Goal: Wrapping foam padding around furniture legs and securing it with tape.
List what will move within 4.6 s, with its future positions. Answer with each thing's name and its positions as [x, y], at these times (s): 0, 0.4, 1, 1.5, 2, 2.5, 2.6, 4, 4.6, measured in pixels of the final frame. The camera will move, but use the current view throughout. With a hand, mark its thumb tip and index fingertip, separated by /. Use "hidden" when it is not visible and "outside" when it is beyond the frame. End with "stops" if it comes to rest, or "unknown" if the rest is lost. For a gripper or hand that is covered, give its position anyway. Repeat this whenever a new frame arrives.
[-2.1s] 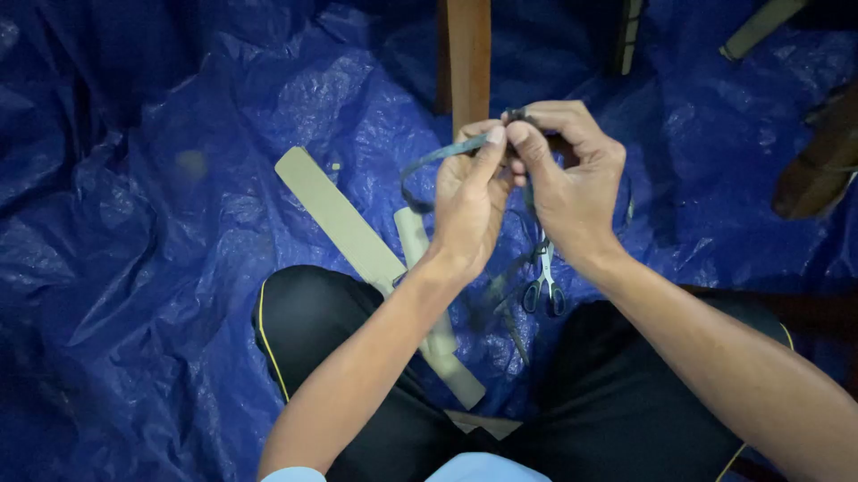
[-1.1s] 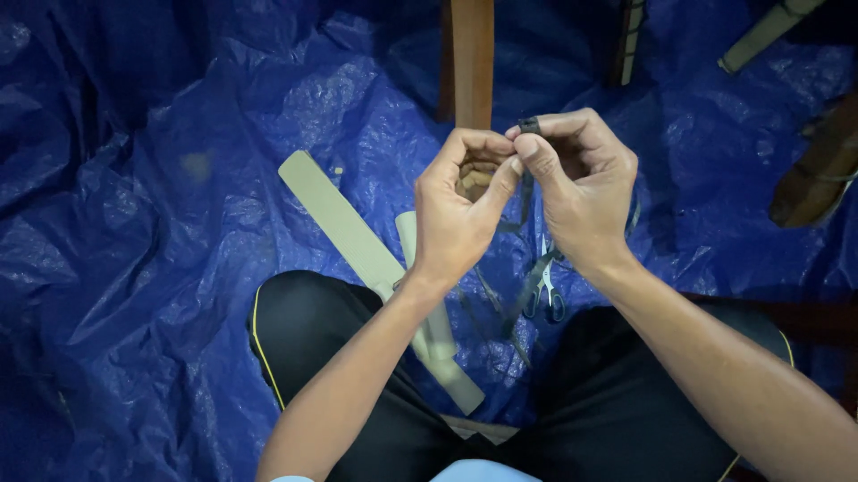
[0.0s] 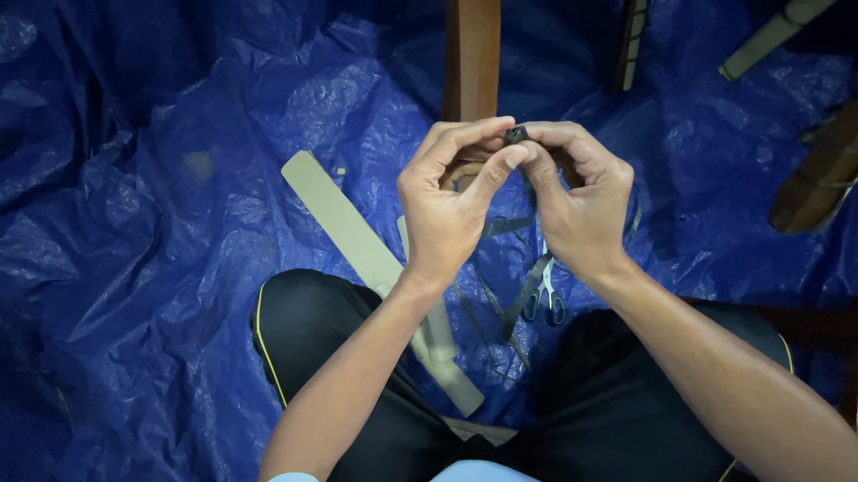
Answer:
dark grey plastic tape strips: [516, 135] [501, 139] [416, 72] [442, 125] [543, 155] [537, 50] [509, 48] [460, 93] [451, 91]
left hand: [519, 153]/[507, 124] [488, 132]/[485, 119] outside [237, 3]/outside [536, 157]/[521, 147] [329, 28]/[330, 42] [362, 64]/[358, 66] [433, 98]/[428, 99] [430, 97]/[425, 96]
right hand: [521, 147]/[519, 134] [517, 140]/[508, 155] [547, 136]/[547, 174] [545, 147]/[551, 168] [548, 148]/[552, 163] [673, 95]/[690, 98] [712, 84]/[729, 68] [542, 307]/[570, 308] [531, 286]/[533, 303]

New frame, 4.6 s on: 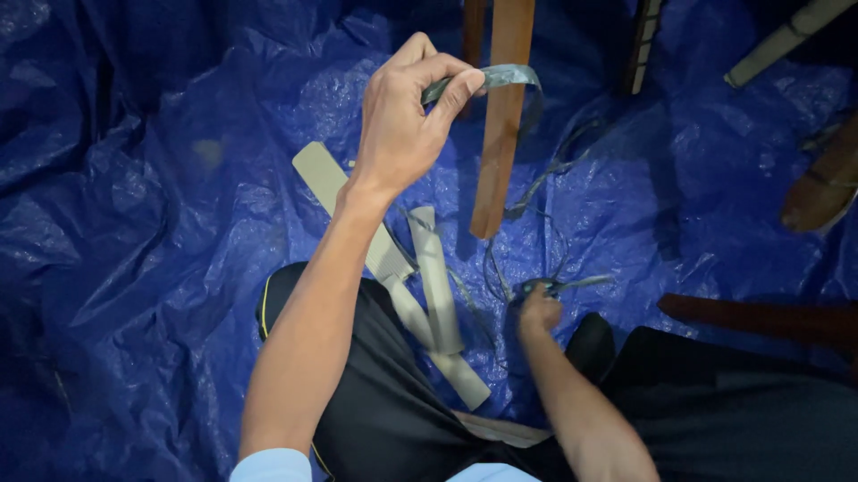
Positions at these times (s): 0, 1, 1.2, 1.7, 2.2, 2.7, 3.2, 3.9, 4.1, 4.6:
dark grey plastic tape strips: [501, 75] [528, 113] [533, 117] [538, 116] [464, 117] [440, 100] [414, 99] [412, 120] [408, 155] [471, 144]
scissors with black and teal handles: [556, 287] [509, 174] [514, 171] [521, 167] [520, 162] [616, 189] [591, 287] [591, 279] stops
left hand: [481, 79]/[474, 79] [498, 111]/[494, 105] [504, 115]/[499, 110] [507, 115]/[501, 110] [508, 117]/[502, 112] [489, 84]/[483, 89] [460, 69]/[459, 83] [408, 61]/[426, 96] [401, 53]/[423, 87] [459, 57]/[481, 95]
right hand: [538, 283]/[539, 301] [499, 237]/[484, 215] [501, 229]/[487, 211] [499, 222]/[491, 218] [488, 220]/[490, 224] [582, 183]/[578, 194] [583, 298]/[603, 305] [462, 276]/[464, 281] [525, 239]/[524, 240] [560, 108]/[552, 107]

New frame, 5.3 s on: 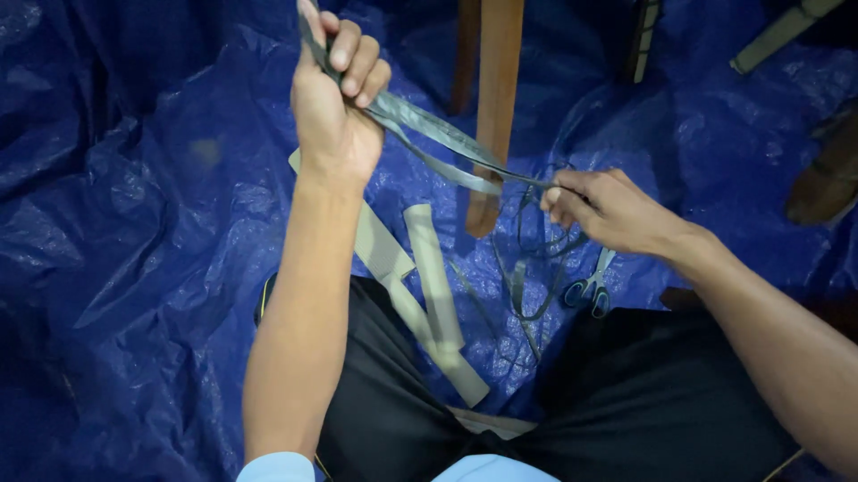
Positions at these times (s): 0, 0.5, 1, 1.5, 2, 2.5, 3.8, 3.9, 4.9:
dark grey plastic tape strips: [432, 129] [459, 143] [475, 126] [480, 134] [473, 123] [461, 120] [463, 34] [468, 25] [515, 69]
left hand: [293, 7]/[333, 33] [394, 19]/[428, 53] [416, 32]/[445, 53] [478, 48]/[496, 53] [441, 39]/[450, 65] [428, 34]/[447, 42] [491, 18]/[483, 9] [495, 13]/[484, 6] [473, 22]/[513, 11]
right hand: [553, 190]/[547, 205] [526, 162]/[518, 135] [507, 140]/[513, 142] [551, 90]/[550, 97] [578, 92]/[596, 88] [551, 95]/[544, 107] [523, 7]/[541, 12] [517, 21]/[526, 21] [510, 96]/[509, 97]

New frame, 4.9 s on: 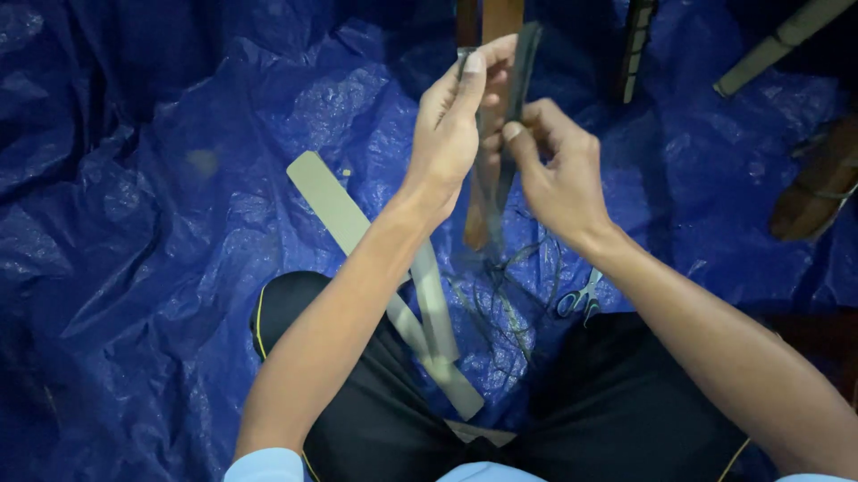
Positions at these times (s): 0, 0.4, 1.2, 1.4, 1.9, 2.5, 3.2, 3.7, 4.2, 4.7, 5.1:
dark grey plastic tape strips: [516, 100] [489, 70] [515, 112] [520, 103] [507, 118] [501, 112] [457, 99] [398, 140] [342, 180] [422, 191] [484, 182]
left hand: [477, 56]/[514, 46] [498, 77]/[515, 85] [505, 79]/[509, 51] [509, 87]/[515, 54] [513, 91]/[501, 52] [497, 77]/[486, 84] [334, 25]/[320, 52] unknown
right hand: [510, 125]/[509, 126] [498, 150]/[486, 142] [517, 126]/[514, 148] [517, 127]/[514, 150] [518, 133]/[499, 152] [514, 136]/[485, 145] [531, 141]/[528, 175] [579, 161]/[582, 177] [495, 300]/[509, 300] [587, 196]/[593, 189] [514, 187]/[510, 179]

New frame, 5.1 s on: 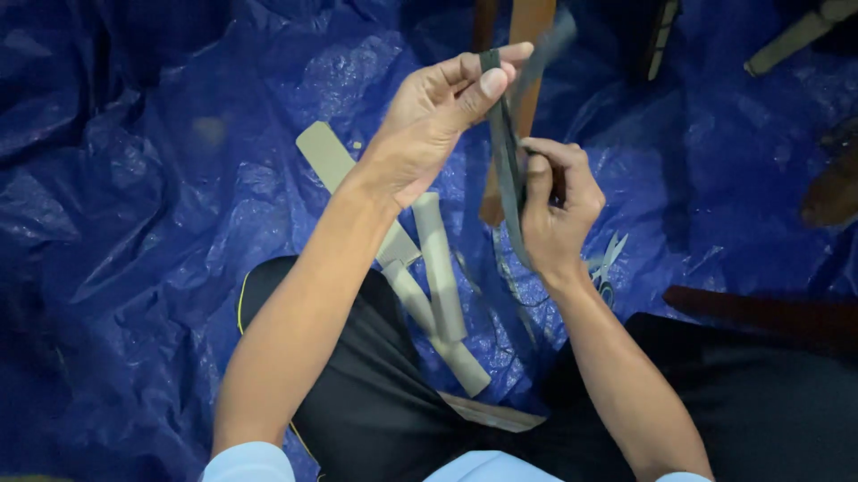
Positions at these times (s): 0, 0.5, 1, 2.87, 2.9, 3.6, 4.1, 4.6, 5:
dark grey plastic tape strips: [505, 145] [505, 144] [499, 140] [447, 161] [473, 171] [546, 145] [545, 132] [535, 120] [527, 107]
scissors with black and teal handles: [603, 270] [603, 270] [603, 270] [603, 270] [603, 270] [603, 270] [599, 273] [606, 274] [624, 199]
left hand: [501, 86]/[518, 66] [496, 82]/[485, 94] [492, 76]/[496, 70] [473, 100]/[469, 69] [473, 100]/[469, 69] [529, 132]/[514, 135] [527, 125]/[520, 130] [517, 115]/[514, 117] [509, 102]/[508, 109]
right hand: [536, 152]/[531, 144] [532, 155]/[526, 155] [526, 159]/[520, 162] [506, 178]/[512, 196] [504, 178]/[509, 193] [677, 152]/[676, 155] [565, 287]/[588, 290] [587, 295]/[619, 304] [585, 214]/[595, 218]

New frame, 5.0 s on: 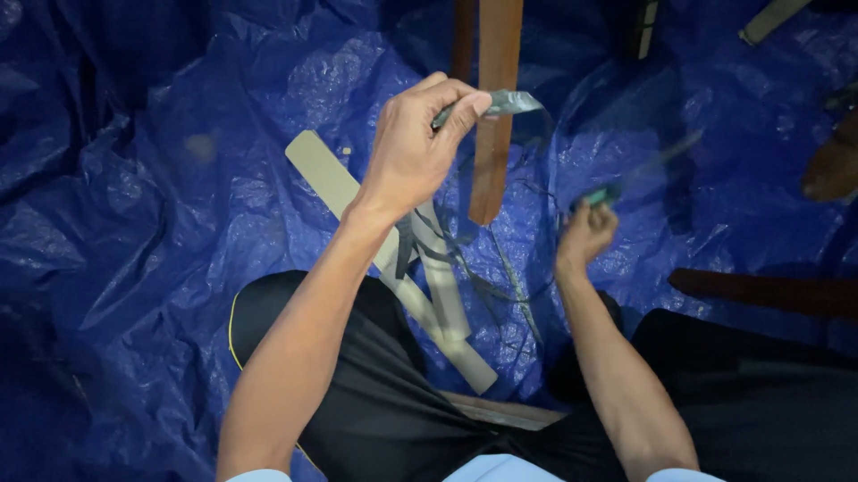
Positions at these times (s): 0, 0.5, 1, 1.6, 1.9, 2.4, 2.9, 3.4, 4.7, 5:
dark grey plastic tape strips: [507, 102] [459, 76] [481, 87] [504, 116] [499, 116] [475, 83] [480, 77] [469, 63] [524, 85] [523, 74]
scissors with black and teal handles: [621, 185] [481, 204] [494, 194] [519, 176] [515, 176] [609, 164] [611, 236] [603, 252] stops
left hand: [487, 99]/[488, 105] [450, 73]/[447, 80] [464, 86]/[463, 88] [490, 113]/[491, 116] [489, 114]/[488, 118] [461, 90]/[473, 103] [462, 84]/[470, 113] [446, 68]/[460, 94] [541, 85]/[561, 99] [529, 81]/[538, 125]
right hand: [585, 201]/[596, 204] [478, 252]/[469, 243] [497, 246]/[480, 244] [499, 231]/[488, 239] [488, 230]/[488, 246] [582, 167]/[582, 178] [629, 251]/[625, 253] [554, 286]/[565, 276] [523, 154]/[525, 183] [556, 111]/[563, 114]

